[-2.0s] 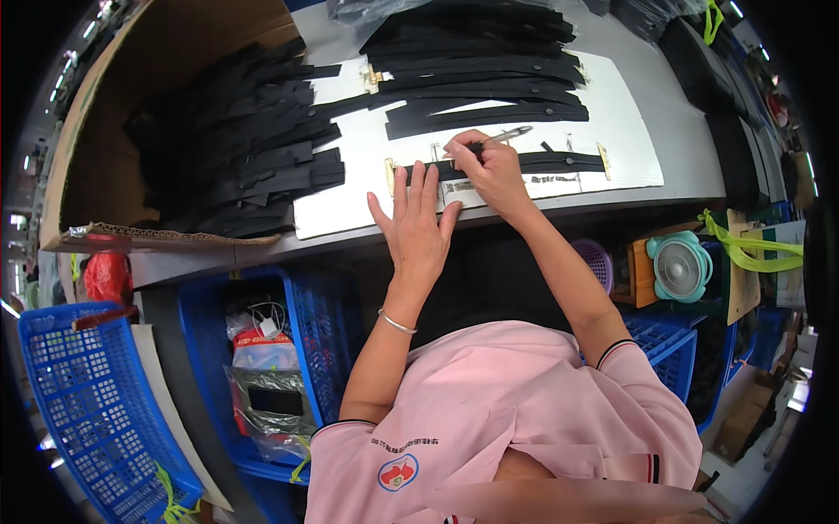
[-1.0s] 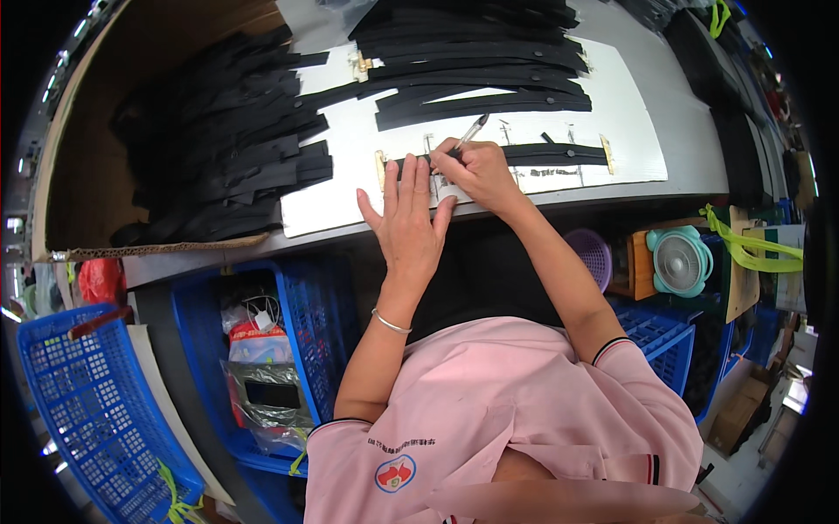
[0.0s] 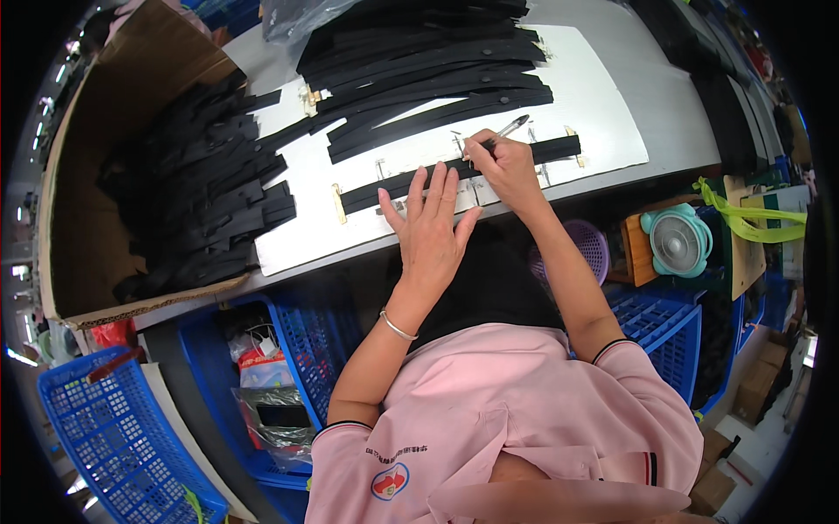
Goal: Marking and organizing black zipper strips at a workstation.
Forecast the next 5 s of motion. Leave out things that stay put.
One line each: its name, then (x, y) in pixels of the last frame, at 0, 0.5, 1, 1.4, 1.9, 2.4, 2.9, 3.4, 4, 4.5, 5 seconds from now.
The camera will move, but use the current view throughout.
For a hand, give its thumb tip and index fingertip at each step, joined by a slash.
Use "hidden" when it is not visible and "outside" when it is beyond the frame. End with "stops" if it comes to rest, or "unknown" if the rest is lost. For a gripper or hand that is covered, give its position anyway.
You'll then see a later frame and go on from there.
marking pen: (497, 136) (490, 137) (550, 186) (566, 206) (565, 200) (563, 141) (557, 144) (560, 143) (594, 144) (591, 138) (586, 132)
black zipper strip: (460, 169) (456, 167) (464, 169) (462, 166) (455, 171) (456, 172) (454, 176) (454, 177) (442, 124) (443, 116) (443, 116)
black zipper strip: (266, 143) (266, 143) (266, 143) (266, 143) (266, 143) (266, 143) (266, 143) (266, 143) (266, 143) (257, 146) (243, 150)
left hand: (475, 213)/(452, 173) (468, 209)/(449, 172) (471, 209)/(456, 174) (461, 208)/(446, 173) (525, 160)/(522, 152) (525, 161)/(522, 153) (526, 163)/(524, 154) (525, 162)/(524, 154) (503, 145)/(487, 111) (301, 139)/(304, 116) (297, 128)/(307, 114)
right hand: (469, 142)/(468, 153) (465, 154)/(468, 159) (530, 165)/(530, 144) (550, 171)/(556, 149) (549, 170)/(555, 148) (538, 137)/(539, 143) (534, 140)/(537, 149) (535, 147)/(534, 155) (564, 137)/(557, 146) (564, 132)/(558, 141) (562, 128)/(553, 137)

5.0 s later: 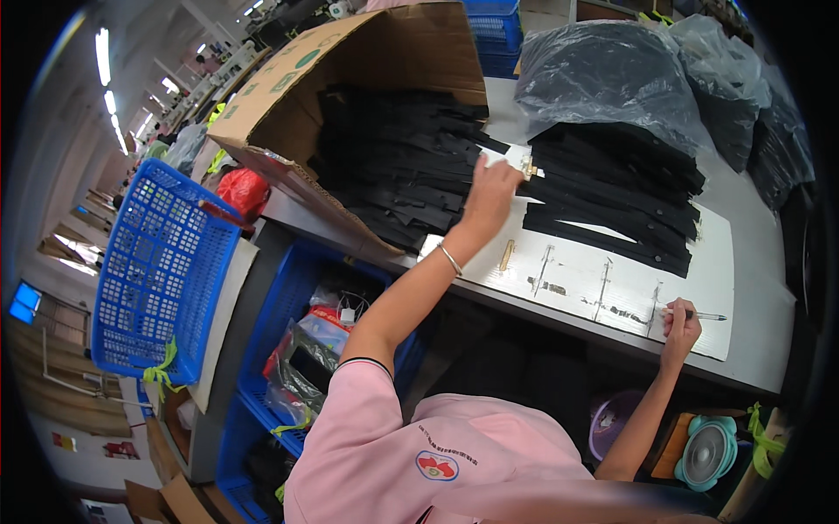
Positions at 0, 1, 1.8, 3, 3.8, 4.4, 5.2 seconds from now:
marking pen: (694, 314) (626, 357) (664, 362) (586, 264) (576, 269) (646, 287) (633, 287)
black zipper strip: (465, 170) (572, 281) (590, 285) (587, 281) (592, 284) (595, 287) (599, 286)
left hand: (507, 184)/(520, 179) (597, 327)/(608, 294) (552, 312)/(548, 271) (543, 312)/(535, 268) (542, 312)/(535, 268) (537, 310)/(532, 268) (590, 300)/(594, 286)
right hand: (679, 302)/(669, 307) (627, 330)/(641, 311) (668, 335)/(678, 317) (555, 260)/(554, 268) (550, 268)/(552, 281) (620, 276)/(612, 286) (612, 275)/(609, 286)

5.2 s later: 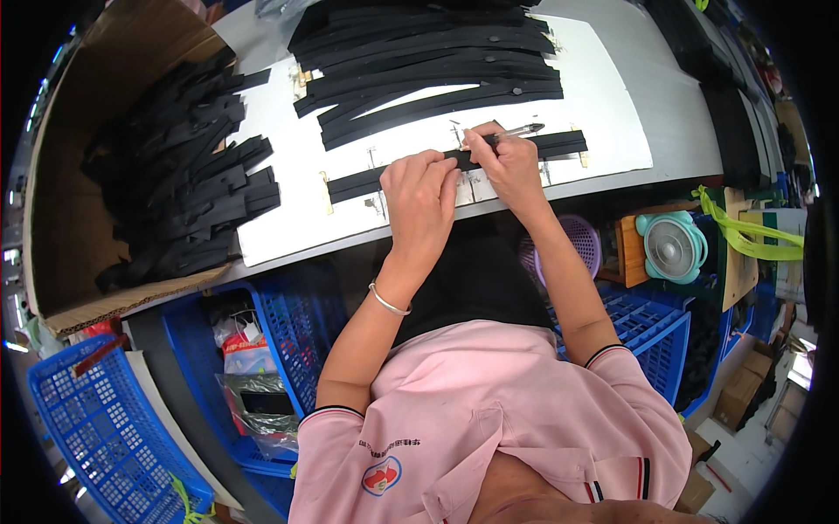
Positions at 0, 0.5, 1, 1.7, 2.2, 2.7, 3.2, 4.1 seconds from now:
marking pen: (502, 136) (495, 137) (587, 126) (567, 128) (570, 129) (596, 137) (597, 133) (588, 144)
black zipper strip: (458, 161) (458, 159) (458, 160) (447, 163) (445, 162) (448, 163) (440, 106) (440, 106)
left hand: (456, 177)/(453, 160) (454, 173)/(451, 165) (449, 173)/(446, 168) (521, 158)/(523, 146) (522, 155)/(523, 145) (508, 178)/(506, 145) (450, 141)/(451, 110) (480, 151)/(482, 128)
right hand: (468, 136)/(472, 148) (468, 148)/(473, 160) (558, 118)/(549, 130) (539, 123)/(534, 134) (540, 133)/(539, 147) (564, 131)/(555, 143) (569, 123)/(559, 131) (558, 121)/(550, 112)

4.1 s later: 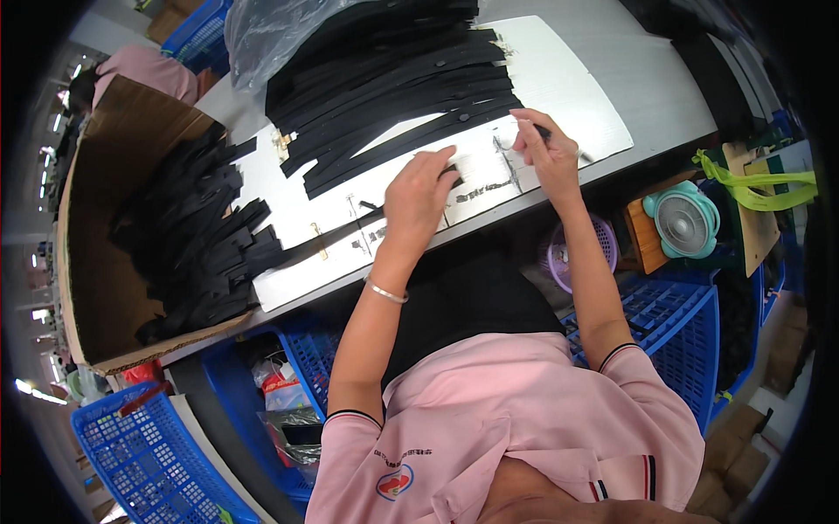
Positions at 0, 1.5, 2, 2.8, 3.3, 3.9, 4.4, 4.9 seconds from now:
marking pen: (556, 140) (510, 169) (393, 180) (388, 187) (468, 142) (464, 146) (462, 152) (504, 143)
black zipper strip: (354, 228) (429, 187) stops
left hand: (450, 175)/(448, 153) (382, 245)/(351, 224) (386, 244)/(355, 223) (384, 245)/(356, 224) (383, 245)/(354, 225) (400, 229)/(379, 206) (430, 197)/(425, 191) (426, 198)/(422, 194)
right hand: (520, 126)/(511, 119) (455, 171)/(448, 160) (361, 200)/(373, 204) (367, 211)/(375, 215) (431, 158)/(433, 168) (435, 158)/(439, 164) (435, 168)/(445, 177) (469, 156)/(466, 165)

